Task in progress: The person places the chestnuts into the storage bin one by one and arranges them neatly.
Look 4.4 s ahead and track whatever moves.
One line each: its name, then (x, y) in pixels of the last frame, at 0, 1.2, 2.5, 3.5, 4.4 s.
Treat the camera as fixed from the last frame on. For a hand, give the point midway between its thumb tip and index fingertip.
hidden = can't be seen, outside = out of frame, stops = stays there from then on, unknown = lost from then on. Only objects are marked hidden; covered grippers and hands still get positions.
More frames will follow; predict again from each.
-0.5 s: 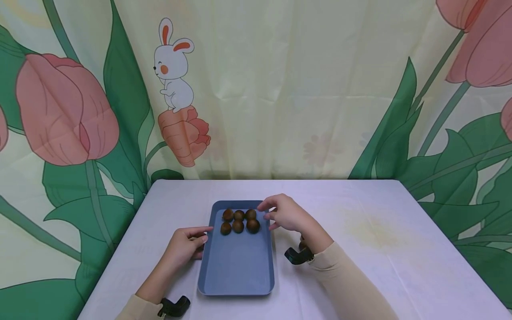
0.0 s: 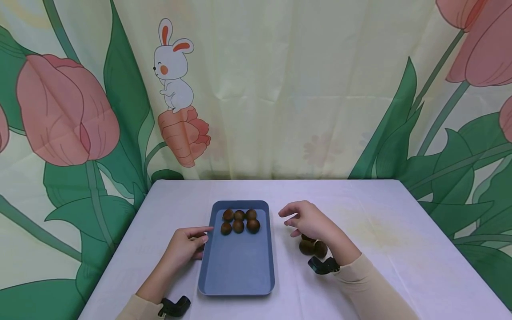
brown chestnut: (320, 249) (320, 249) (316, 244) (267, 234) (231, 238)
right hand: (286, 221) (322, 240) (320, 245) (271, 233) (234, 238)

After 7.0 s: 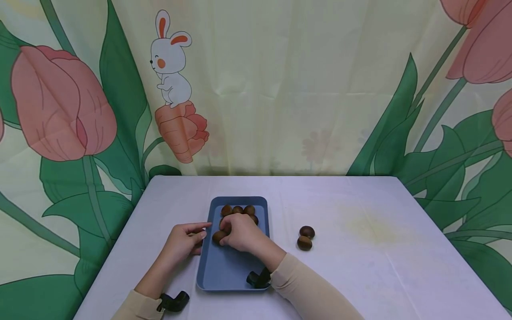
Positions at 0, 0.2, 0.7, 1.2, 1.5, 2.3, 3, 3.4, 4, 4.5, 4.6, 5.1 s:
right hand: (222, 238) (221, 238) (227, 234) (228, 234) (228, 235) (240, 226) (269, 220) (285, 221) (308, 224) (314, 229) (313, 230) (308, 232)

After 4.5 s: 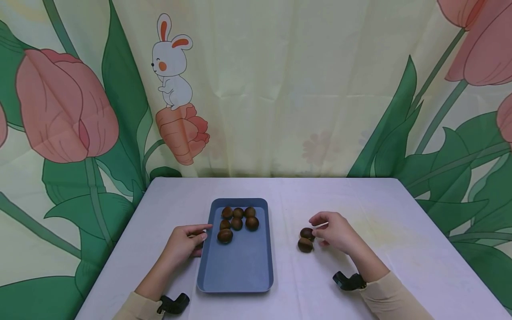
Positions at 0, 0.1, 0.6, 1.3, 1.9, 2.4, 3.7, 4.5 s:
dark brown chestnut: (306, 234) (306, 234) (306, 233) (303, 228) (290, 226) (271, 227) (244, 227) (238, 234)
right hand: (314, 230) (314, 232) (309, 233) (307, 230) (292, 227) (273, 228) (245, 228) (240, 236)

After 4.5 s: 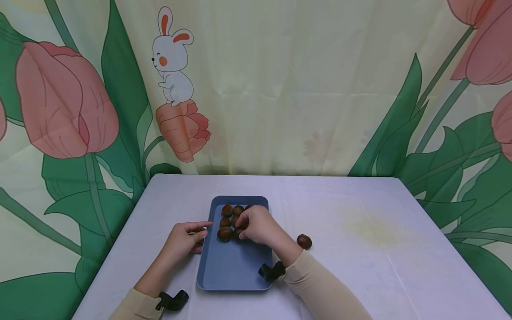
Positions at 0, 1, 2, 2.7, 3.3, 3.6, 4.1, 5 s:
right hand: (240, 235) (247, 225) (272, 219) (294, 223) (309, 230) (309, 237) (304, 240) (299, 239)

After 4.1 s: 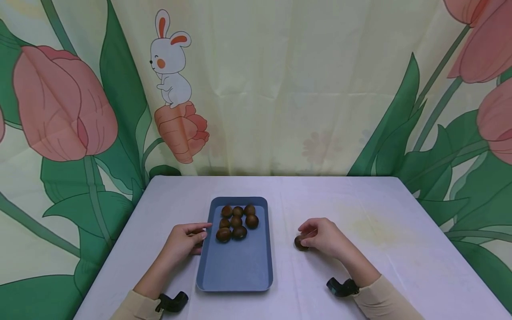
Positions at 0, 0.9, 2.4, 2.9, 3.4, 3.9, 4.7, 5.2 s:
brown chestnut: (302, 243) (296, 239) (264, 225) (256, 226) (252, 227) (251, 230) stops
right hand: (303, 240) (298, 239) (265, 224) (256, 225) (253, 227) (251, 230) (253, 230) (256, 226)

